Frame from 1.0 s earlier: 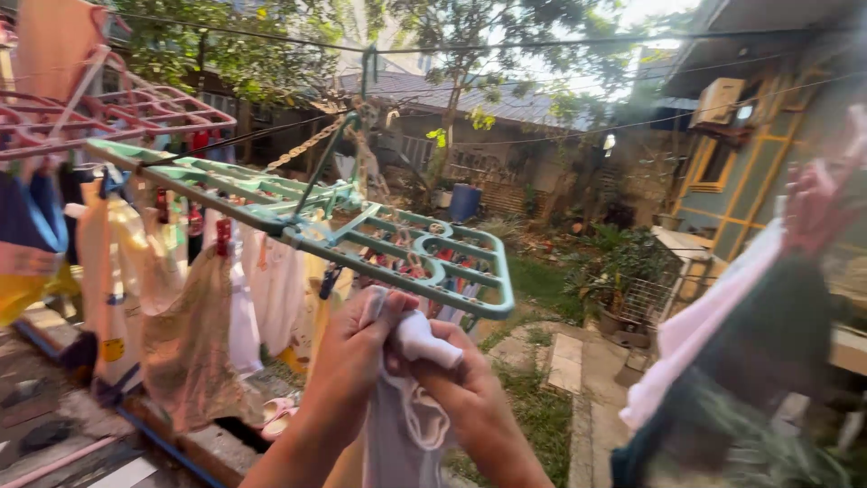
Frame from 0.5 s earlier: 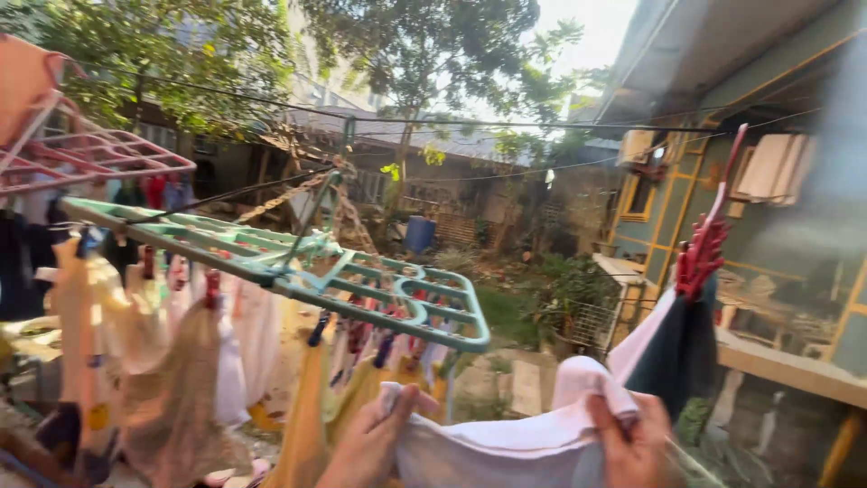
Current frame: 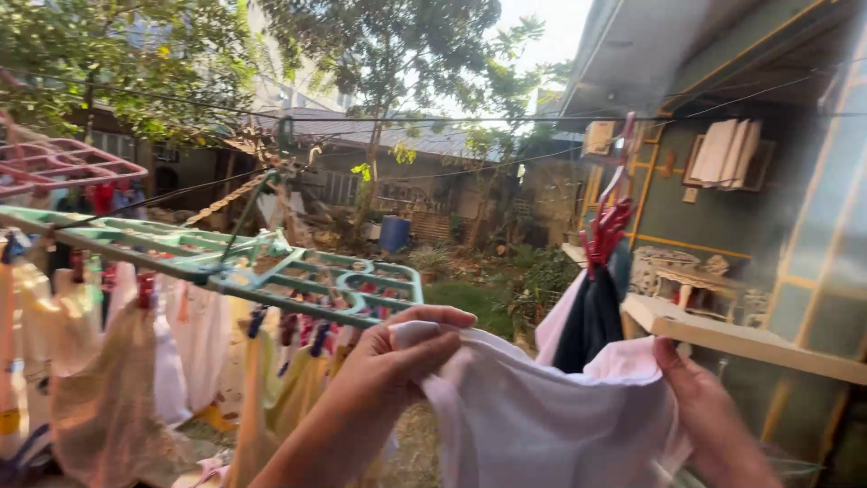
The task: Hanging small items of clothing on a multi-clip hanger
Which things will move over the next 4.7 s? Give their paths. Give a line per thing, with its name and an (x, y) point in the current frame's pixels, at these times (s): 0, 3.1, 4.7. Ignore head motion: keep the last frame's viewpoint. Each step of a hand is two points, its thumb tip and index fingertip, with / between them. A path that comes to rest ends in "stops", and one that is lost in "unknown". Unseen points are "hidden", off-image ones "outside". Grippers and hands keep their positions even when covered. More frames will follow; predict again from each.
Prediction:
plain white undershirt: (542, 420) (583, 302) (609, 345)
dark red clip hanger: (610, 220) (504, 189) (543, 181)
left hand: (458, 339)/(469, 323) (599, 293)/(586, 294) (606, 275)/(592, 267)
right hand: (662, 343)/(634, 359) (607, 173)/(606, 171) (620, 245)/(611, 236)

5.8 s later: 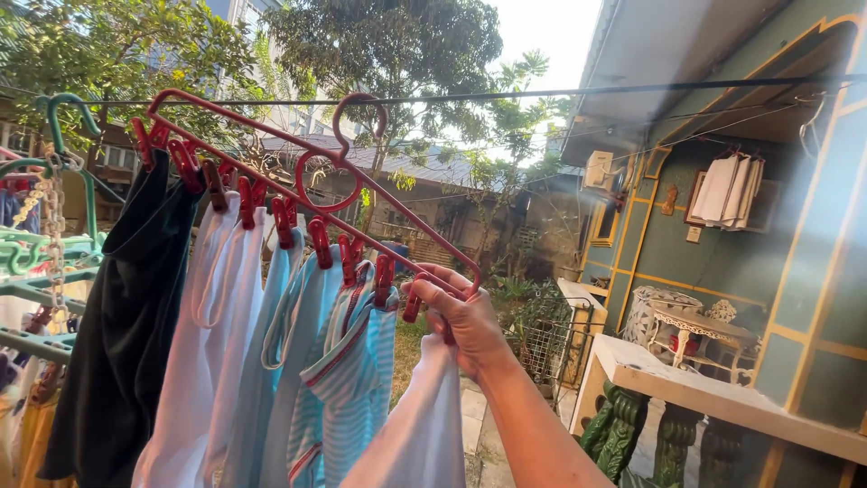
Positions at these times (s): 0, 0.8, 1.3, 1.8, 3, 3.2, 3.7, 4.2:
plain white undershirt: hidden hidden (427, 484) outside (429, 429) (420, 409) (415, 437) (461, 351)
dark red clip hanger: (322, 192) (334, 188) (336, 211) (339, 196) (341, 183) (357, 203) (363, 201) (439, 218)
right hand: (412, 285)/(416, 269) (426, 265)/(432, 256) (430, 252)/(437, 245) (429, 259)/(433, 250) (433, 267)/(435, 255) (441, 256)/(450, 243) (405, 304)/(429, 270) (523, 418)/(555, 369)

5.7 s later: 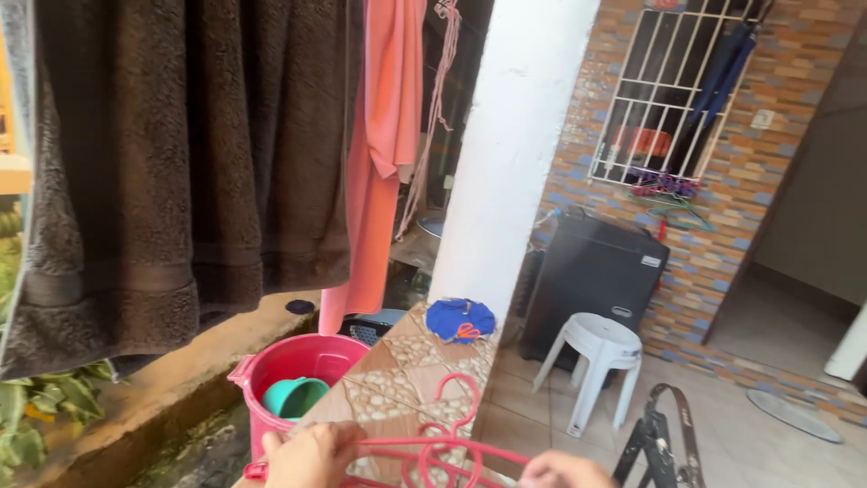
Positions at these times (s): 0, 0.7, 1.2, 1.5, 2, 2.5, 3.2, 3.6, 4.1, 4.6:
pink-red clip hanger: (440, 458) (304, 272) outside outside outside outside stops
left hand: (367, 446)/(359, 453) (156, 244)/(148, 248) unknown
right hand: (525, 483)/(525, 476) (404, 275)/(373, 239) outside outside outside outside outside outside outside outside

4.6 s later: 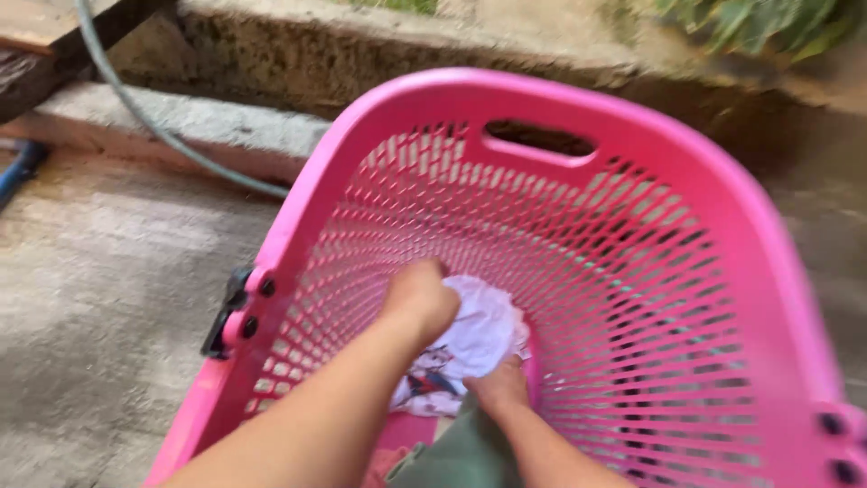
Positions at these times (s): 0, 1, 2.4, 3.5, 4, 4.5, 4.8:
left hand: (439, 301)/(445, 283) (415, 328)/(420, 304) unknown
right hand: (467, 380)/(507, 366) (450, 395)/(453, 382) unknown

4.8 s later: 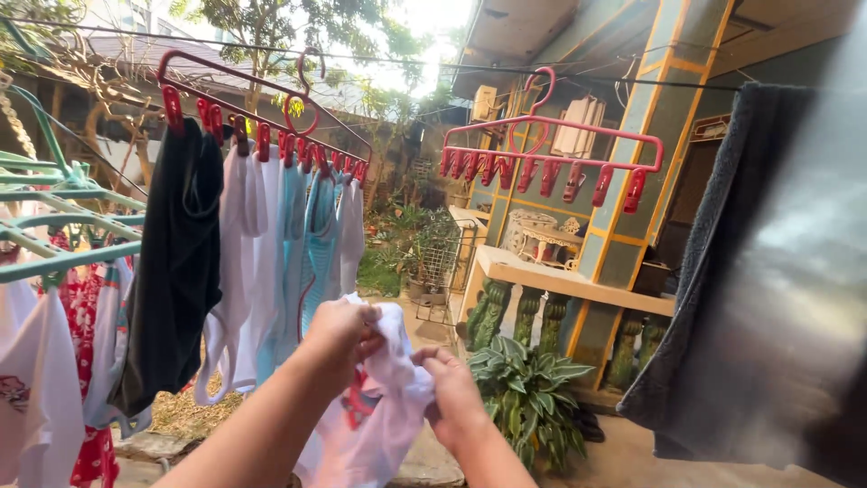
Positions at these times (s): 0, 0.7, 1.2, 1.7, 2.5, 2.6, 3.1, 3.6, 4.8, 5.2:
pink-red clip hanger: (534, 142) (534, 142) (534, 142) (534, 142) (534, 142) (534, 142) (534, 142) (534, 142) (499, 126) (499, 126)
white Spider-Man shirt: (373, 407) (388, 404) (380, 401) (416, 377) (396, 414) (388, 403) (473, 374) (491, 350) (546, 324) (547, 323)
left hand: (376, 318)/(371, 311) (479, 409)/(496, 383) (416, 356)/(413, 292) (392, 328)/(389, 316) (281, 349)/(289, 341) (259, 341)/(269, 338) (352, 382)/(343, 381) (508, 307)/(497, 317) (590, 245)/(584, 256) (582, 236)/(577, 243)
right hand: (416, 365)/(414, 360) (398, 328)/(391, 317) (400, 332)/(388, 304) (482, 283)/(467, 292) (537, 380)/(514, 394) (536, 377)/(523, 392) (491, 356)/(492, 339) (574, 288)/(582, 268) (618, 212)/(614, 204) (606, 207)/(613, 203)

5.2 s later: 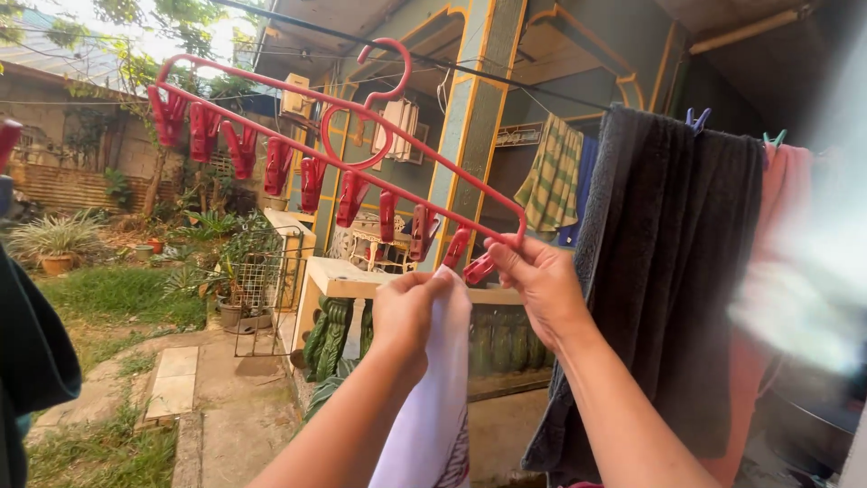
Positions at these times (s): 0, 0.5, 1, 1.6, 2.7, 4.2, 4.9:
pink-red clip hanger: (352, 142) (363, 141) (365, 139) (353, 150) (384, 151) (386, 145) (390, 148)
white Spider-Man shirt: (431, 393) (477, 405) (432, 409) (394, 428) (415, 418) (414, 401) (435, 403)
left hand: (458, 278)/(451, 284) (447, 278)/(443, 273) (467, 269)/(457, 270) (352, 485)/(324, 483) (386, 280)/(401, 282) (425, 236)/(417, 240) (452, 243)/(439, 238)
right hand: (485, 244)/(487, 236) (475, 252)/(477, 255) (457, 236)/(465, 237) (430, 246)/(434, 230) (442, 235)/(452, 226) (462, 238)/(490, 232) (496, 203)/(490, 210)

